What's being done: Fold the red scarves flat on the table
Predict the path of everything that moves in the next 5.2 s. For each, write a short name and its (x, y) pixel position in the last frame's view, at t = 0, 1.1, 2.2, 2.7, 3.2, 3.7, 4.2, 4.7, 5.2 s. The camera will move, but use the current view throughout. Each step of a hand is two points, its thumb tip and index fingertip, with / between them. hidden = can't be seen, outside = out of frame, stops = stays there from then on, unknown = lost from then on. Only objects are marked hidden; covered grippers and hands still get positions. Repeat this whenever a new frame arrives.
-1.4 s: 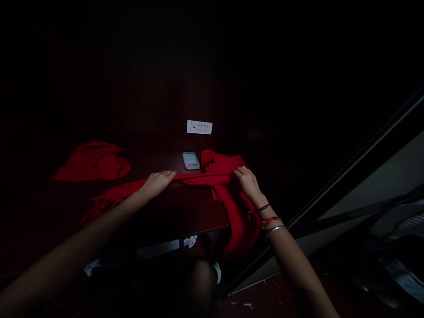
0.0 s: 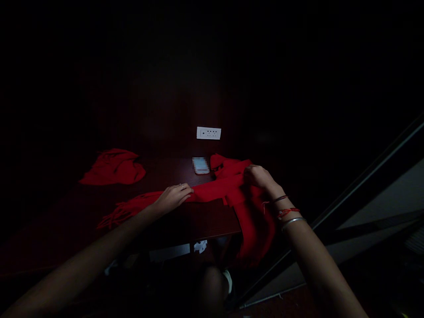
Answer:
red fringed scarf: (219, 188) (219, 179) (211, 168) (215, 155) (214, 192) (215, 191) (214, 190) (207, 195) (207, 189)
left hand: (190, 195)/(193, 192) (174, 176)/(176, 175) (146, 147)/(154, 145) (146, 144)/(158, 140) unknown
right hand: (247, 174)/(246, 176) (252, 165)/(251, 167) (247, 156)/(244, 155) (250, 161)/(247, 161) (255, 187)/(254, 186) (237, 165)/(235, 158) (245, 164)/(242, 158) (221, 183)/(221, 171) (188, 210)/(188, 199)

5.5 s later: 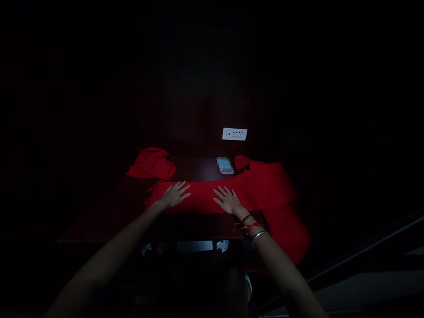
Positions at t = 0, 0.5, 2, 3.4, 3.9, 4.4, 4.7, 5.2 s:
left hand: (188, 194)/(188, 185) (162, 191)/(157, 190) unknown
right hand: (212, 198)/(213, 189) (215, 198)/(216, 190) (216, 198)/(215, 192) (216, 198)/(215, 192) (215, 198)/(214, 191) (216, 198)/(215, 191) (206, 201)/(202, 192) (196, 214)/(192, 206)

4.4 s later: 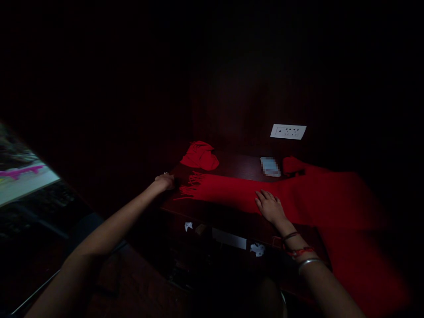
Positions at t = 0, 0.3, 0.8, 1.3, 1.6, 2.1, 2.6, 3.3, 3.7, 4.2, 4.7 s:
right hand: (257, 199)/(256, 192) (246, 200)/(243, 190) (235, 210)/(232, 201) (245, 203)/(240, 199) (240, 203)/(238, 204) stops

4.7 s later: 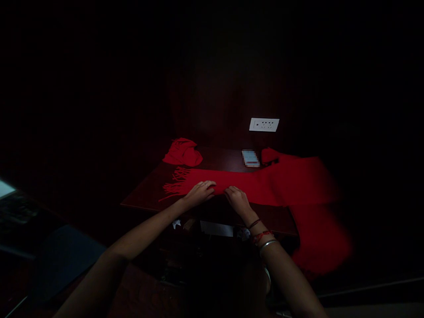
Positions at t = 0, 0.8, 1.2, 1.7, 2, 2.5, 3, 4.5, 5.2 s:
red fringed scarf: (262, 188) (261, 188) (262, 188) (262, 188) (262, 188) (262, 187) (262, 188) (271, 171) (292, 185)
left hand: (214, 195)/(214, 193) (214, 193)/(214, 191) (207, 195)/(212, 194) (208, 189)/(211, 189) (207, 190)/(211, 190) (198, 191)/(198, 190) (178, 190)/(178, 191) (263, 143)/(270, 132) (310, 158)/(314, 152)
right hand: (226, 193)/(225, 194) (226, 192)/(225, 194) (225, 193)/(225, 194) (226, 193)/(225, 194) (226, 193)/(225, 194) (226, 193)/(225, 194) (226, 195)/(225, 196) (296, 172)/(288, 163) (342, 190)/(329, 190)

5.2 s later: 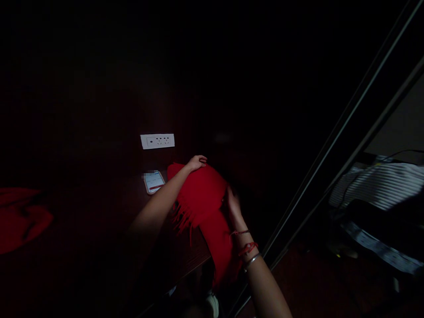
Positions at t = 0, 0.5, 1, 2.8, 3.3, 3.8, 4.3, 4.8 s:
red fringed scarf: (202, 194) (203, 189) (199, 197) (141, 201) (132, 210) (149, 223) (158, 218) (155, 220)
left hand: (207, 165)/(208, 160) (207, 159)/(207, 155) (192, 167)/(189, 159) unknown
right hand: (231, 186)/(225, 189) (227, 189)/(224, 182) (215, 193)/(219, 181) (124, 220)/(119, 185) (136, 235)/(133, 199) (208, 195)/(214, 183) (188, 185)/(184, 176) (195, 181)/(195, 181)

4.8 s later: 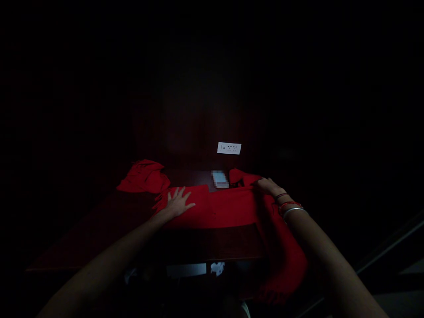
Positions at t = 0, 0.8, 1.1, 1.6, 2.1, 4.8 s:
red fringed scarf: (219, 208) (175, 219) (180, 222) (188, 209) (188, 211) (181, 198)
right hand: (255, 188)/(254, 188) (222, 187)/(223, 187) (225, 201)/(223, 197) (245, 177)/(248, 178) (258, 180)/(259, 181) (216, 210)/(220, 201)

